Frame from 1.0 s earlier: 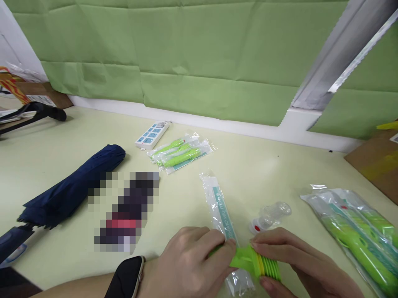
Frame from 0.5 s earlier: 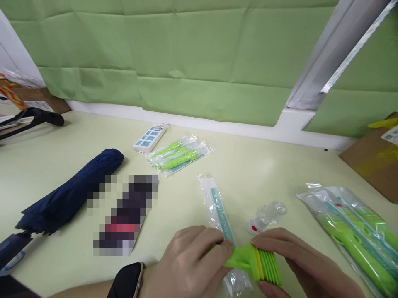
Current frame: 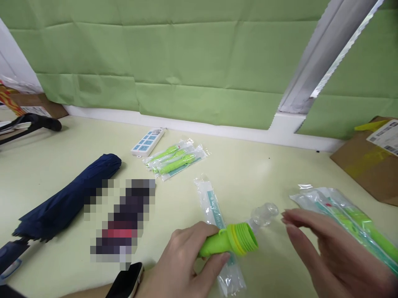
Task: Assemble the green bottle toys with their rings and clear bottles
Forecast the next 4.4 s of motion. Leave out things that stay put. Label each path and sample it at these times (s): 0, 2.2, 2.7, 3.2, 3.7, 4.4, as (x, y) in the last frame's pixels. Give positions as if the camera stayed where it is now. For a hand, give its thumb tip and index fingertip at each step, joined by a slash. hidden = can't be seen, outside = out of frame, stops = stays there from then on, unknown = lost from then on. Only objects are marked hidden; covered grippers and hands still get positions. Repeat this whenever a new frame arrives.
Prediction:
green plastic toy handle: (219, 243) (217, 257) (221, 259) (219, 256) (222, 261) (221, 261)
yellow ring: (235, 239) (229, 249) (233, 254) (232, 250) (235, 257) (233, 257)
clear bottle-shaped cap: (266, 213) (268, 213) (280, 218) (258, 233) (261, 243) (258, 248)
white insert with red button: (254, 223) (251, 228) (254, 233) (252, 239) (256, 249) (256, 252)
left hand: (223, 252)/(226, 242) (219, 267)/(240, 227) (219, 271)/(241, 232) (220, 274)/(231, 227) (220, 277)/(236, 237) (218, 280)/(235, 243)
right hand: (289, 229)/(287, 217) (265, 216)/(265, 200) (285, 216)/(281, 199) (264, 231)/(257, 216) (261, 239)/(252, 222) (260, 239)/(264, 252)

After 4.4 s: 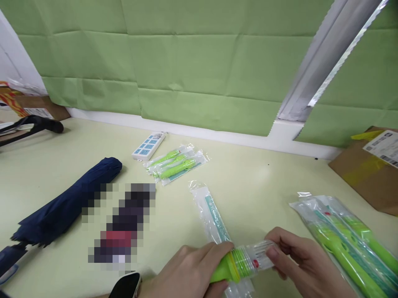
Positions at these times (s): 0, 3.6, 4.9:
green plastic toy handle: (220, 270) (227, 283) (232, 296)
yellow ring: (233, 266) (241, 282) (245, 293)
left hand: (217, 289)/(234, 251) outside outside

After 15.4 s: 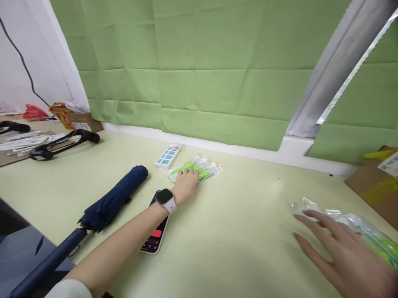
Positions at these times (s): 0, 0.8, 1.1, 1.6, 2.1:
green plastic toy handle: hidden (237, 245) (239, 244) (237, 236) (235, 229)
clear plastic bag with teal label: (193, 174) (242, 244) (242, 239) (239, 232) (236, 225)
clear bottle-shaped cap: hidden (247, 214) (246, 211) (245, 204) (241, 197)
left hand: (201, 184)/(199, 176) (241, 249)/(238, 233) (242, 269)/(242, 235) (250, 275)/(240, 217) (245, 276)/(232, 209)
right hand: (301, 233)/(294, 219) (248, 235)/(246, 227) (245, 234)/(249, 225) (246, 233)/(246, 225) (247, 258)/(238, 241)

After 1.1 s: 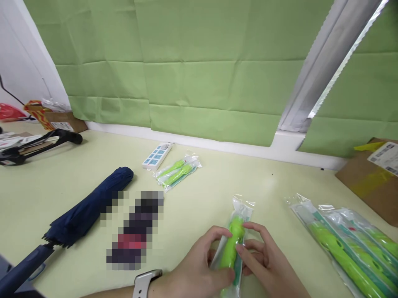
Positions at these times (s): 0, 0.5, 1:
green plastic toy handle: (231, 250) (229, 241) (227, 233)
clear plastic bag with teal label: (234, 244) (232, 237) (228, 228)
clear bottle-shaped cap: (239, 212) (238, 205) (233, 197)
left hand: (235, 280)/(234, 240) (242, 290)/(232, 219) (236, 291)/(224, 211)
right hand: (238, 239)/(242, 227) (239, 238)/(239, 227) (240, 267)/(230, 247)

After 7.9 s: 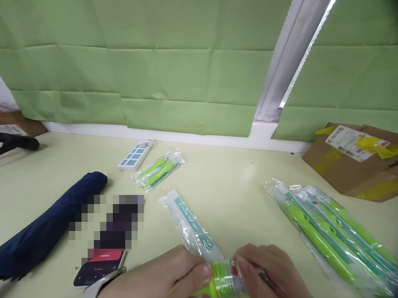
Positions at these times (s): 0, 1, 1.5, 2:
green plastic toy handle: (204, 288) (206, 276) (199, 264) (191, 273)
clear bottle-shaped cap: (239, 277) (237, 252) (236, 240) (237, 234)
left hand: (216, 267)/outside (217, 260)/(198, 293) (211, 235)/(202, 280) (214, 241)/(212, 258)

